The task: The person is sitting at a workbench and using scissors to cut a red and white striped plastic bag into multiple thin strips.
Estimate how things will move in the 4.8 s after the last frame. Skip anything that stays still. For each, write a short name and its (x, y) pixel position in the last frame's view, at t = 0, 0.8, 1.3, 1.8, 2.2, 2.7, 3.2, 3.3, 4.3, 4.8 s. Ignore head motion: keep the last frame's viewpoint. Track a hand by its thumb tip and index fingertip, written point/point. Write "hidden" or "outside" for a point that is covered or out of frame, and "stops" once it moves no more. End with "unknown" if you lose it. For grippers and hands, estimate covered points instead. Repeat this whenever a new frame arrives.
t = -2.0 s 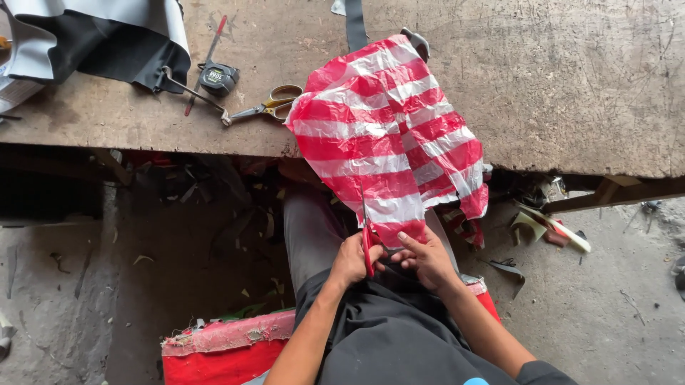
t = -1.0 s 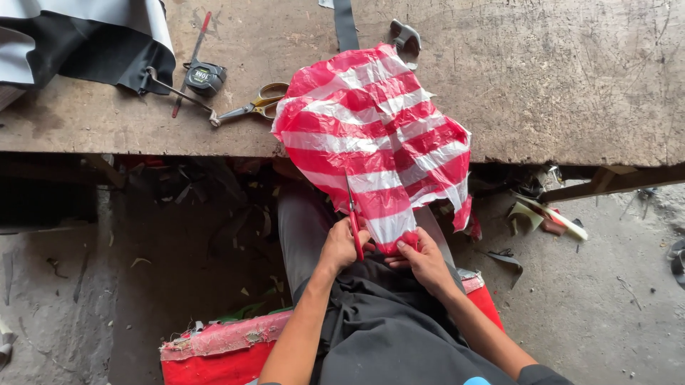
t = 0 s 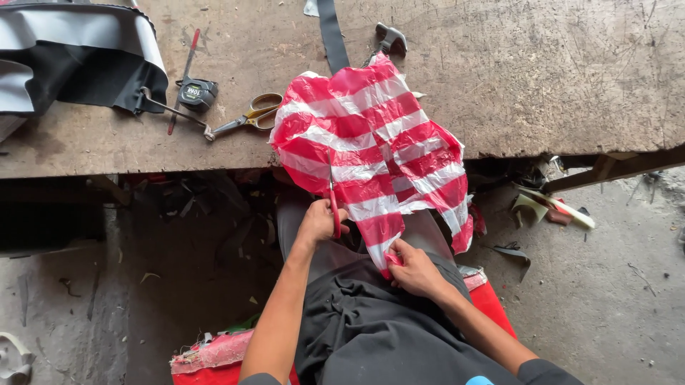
red-handled scissors: (333, 196) (323, 211) (282, 181) (337, 259) (332, 248) (332, 244) (329, 240) (328, 240) (305, 227) (288, 222)
red and white striped plastic bag: (369, 150) (365, 153) (359, 148) (348, 158) (332, 176) (338, 180) (342, 187) (343, 186) (354, 194) (351, 195)
left hand: (346, 216)/(345, 216) (339, 230)/(337, 226) (309, 189)/(282, 186) (353, 263)/(348, 256) (354, 259)/(346, 242) (348, 259)/(345, 247) (347, 256)/(342, 249) (347, 255)/(342, 251) (320, 240)/(316, 225) (312, 232)/(307, 227)
right hand: (389, 263)/(390, 263) (397, 259)/(400, 238) (357, 148)/(377, 120) (365, 190)/(370, 155) (360, 223)/(339, 178) (364, 232)/(357, 190) (366, 248)/(356, 200) (366, 249)/(355, 201) (372, 262)/(351, 222) (366, 256)/(356, 215)

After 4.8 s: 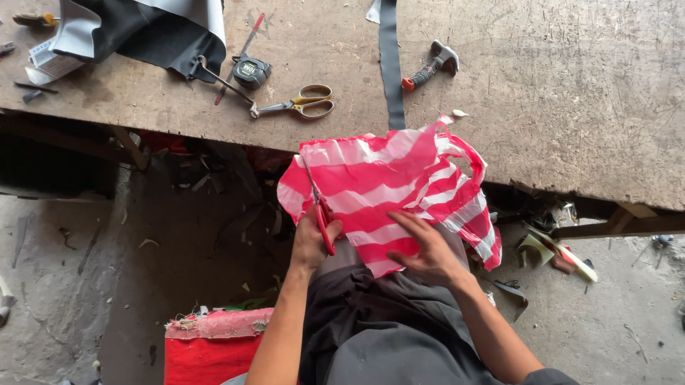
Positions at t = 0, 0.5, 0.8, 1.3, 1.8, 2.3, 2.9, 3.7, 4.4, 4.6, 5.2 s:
red-handled scissors: (319, 207) (330, 240) (367, 261) (379, 229) (373, 217) (372, 219) (367, 214) (371, 248) (386, 219) (383, 208) (364, 225)
red and white striped plastic bag: (387, 192) (371, 164) (362, 170) (369, 176) (372, 176) (376, 174) (372, 178) (369, 172) (385, 174) (384, 178) (390, 182)
left hand: (340, 222)/(335, 217) (356, 256)/(348, 237) (388, 274)/(381, 249) (400, 248)/(396, 238) (383, 243)/(382, 227) (380, 245)/(381, 225) (377, 237)/(379, 226) (381, 269)/(383, 252) (395, 245)/(396, 217) (390, 237)/(391, 213) (383, 243)/(378, 216)
right hand: (391, 254)/(390, 212) (398, 160)/(416, 138) (399, 177)/(403, 124) (404, 225)/(399, 194) (409, 235)/(404, 192) (420, 239)/(416, 194) (412, 260)/(404, 209) (381, 145)/(384, 107) (421, 208)/(436, 152) (419, 216)/(429, 164) (440, 202)/(457, 162)

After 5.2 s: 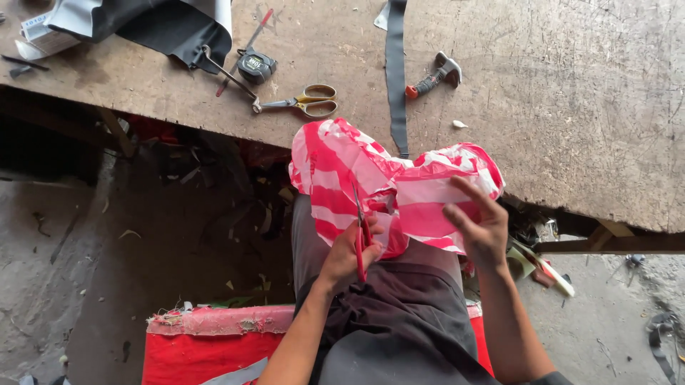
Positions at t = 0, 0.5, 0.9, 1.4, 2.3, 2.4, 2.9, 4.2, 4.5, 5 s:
red-handled scissors: (361, 229) (332, 234) (355, 257) (352, 247) (369, 261) (377, 266) (382, 271) (430, 246) (434, 244) (441, 216)
red and white striped plastic bag: (391, 187) (376, 188) (371, 190) (375, 199) (376, 201) (379, 205) (388, 211) (383, 207) (380, 207) (360, 170)
left hand: (379, 248)/(375, 221) (358, 243)/(346, 217) (369, 282)/(362, 249) (363, 269)/(364, 258) (374, 287)/(377, 262) (377, 296)/(384, 271) (393, 290)/(396, 280) (430, 269)/(442, 253) (433, 270)/(446, 256) (465, 242)/(460, 224)
right hand: (439, 211)/(458, 172) (420, 202)/(431, 160) (415, 230)/(440, 189) (416, 241)/(438, 205) (456, 228)/(462, 208) (462, 225)/(472, 207) (480, 237)/(489, 213) (503, 256)/(500, 225) (512, 261)/(509, 229) (512, 272)/(505, 235)

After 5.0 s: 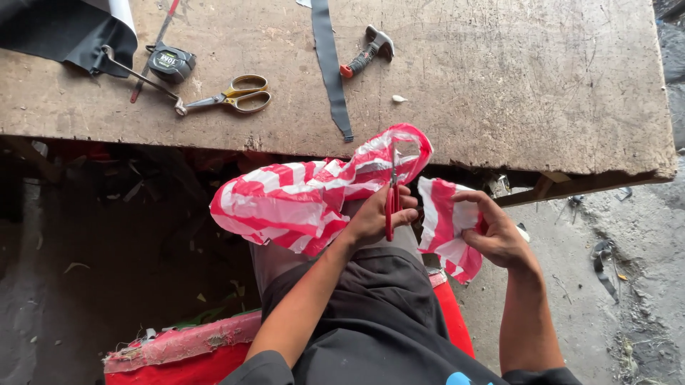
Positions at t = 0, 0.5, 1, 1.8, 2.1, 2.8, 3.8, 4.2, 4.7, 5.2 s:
red-handled scissors: (393, 195) (335, 190) (344, 213) (402, 237) (397, 234) (397, 237) (389, 234) (365, 219) (385, 237) (376, 240)
red and white plastic strip: (449, 222) (411, 196) (406, 192) (438, 172) (430, 172) (421, 186) (415, 201) (407, 203) (416, 225) (415, 180)
left hand: (418, 216)/(412, 199) (372, 190)/(359, 183) (379, 220)/(362, 209) (403, 270)/(408, 240) (401, 258)/(404, 241) (401, 257)/(401, 241) (398, 257)/(396, 237) (397, 234)/(383, 216) (398, 255)/(393, 235) (389, 259)/(382, 244)
right hand: (465, 237)/(454, 203) (475, 204)/(482, 189) (424, 204)/(433, 168) (441, 188)/(466, 139) (434, 191)/(459, 140) (426, 208)/(438, 156) (421, 225)/(419, 179) (410, 233)/(416, 179) (447, 195)/(449, 153) (451, 158)/(474, 108)

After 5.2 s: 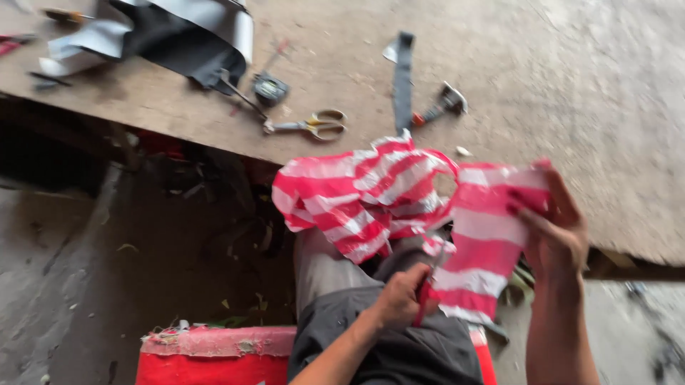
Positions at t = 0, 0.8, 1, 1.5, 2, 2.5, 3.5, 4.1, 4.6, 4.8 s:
red-handled scissors: (428, 282) (418, 268) (394, 253) (389, 251) (390, 254) (385, 252) (361, 277) (345, 271) (349, 272) (352, 272)
red and white striped plastic bag: (362, 196) (362, 196) (362, 196) (362, 196) (362, 196) (362, 196) (362, 196) (368, 198) (376, 217) (378, 222)
red and white plastic strip: (487, 230) (464, 222) (442, 266) (496, 203) (523, 171) (503, 128) (448, 158) stops
left hand: (439, 305)/(433, 288) (432, 283)/(421, 264) (421, 266)/(412, 245) (411, 269)/(402, 259) (405, 275)/(399, 262) (400, 276)/(393, 261) (385, 286)/(375, 275) (370, 277)/(358, 263) (369, 293)/(358, 269) (370, 291)/(358, 267)
right hand: (522, 217)/(551, 173) (464, 243)/(451, 234) (447, 255)/(438, 249) unknown

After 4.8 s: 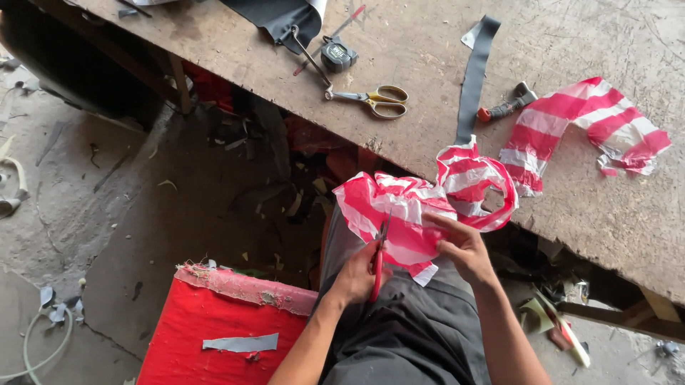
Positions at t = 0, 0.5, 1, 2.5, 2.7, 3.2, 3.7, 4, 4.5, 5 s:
red-handled scissors: (380, 252) (387, 249) (391, 253) (393, 254) (392, 251) (389, 251) (390, 251) (388, 249) (401, 259) (399, 260)
red and white striped plastic bag: (421, 209) (429, 211) (430, 212) (436, 219) (436, 218) (434, 217) (435, 219) (434, 217) stops
left hand: (394, 275)/(386, 249) (394, 266)/(394, 249) (401, 271)/(400, 260) (409, 273)/(405, 266) (409, 272)/(405, 266) (407, 270)/(403, 262) (406, 271)/(403, 261) (406, 272)/(403, 259) (414, 286)/(408, 269) (411, 282)/(405, 269)
right hand: (434, 247)/(427, 207) (426, 229)/(435, 216) (433, 234)/(436, 194) (447, 223)/(453, 186) (447, 226)/(456, 178) (445, 222)/(439, 203) (445, 227)/(440, 189) (447, 226)/(439, 203) (450, 218)/(447, 184) (439, 224)/(436, 198)

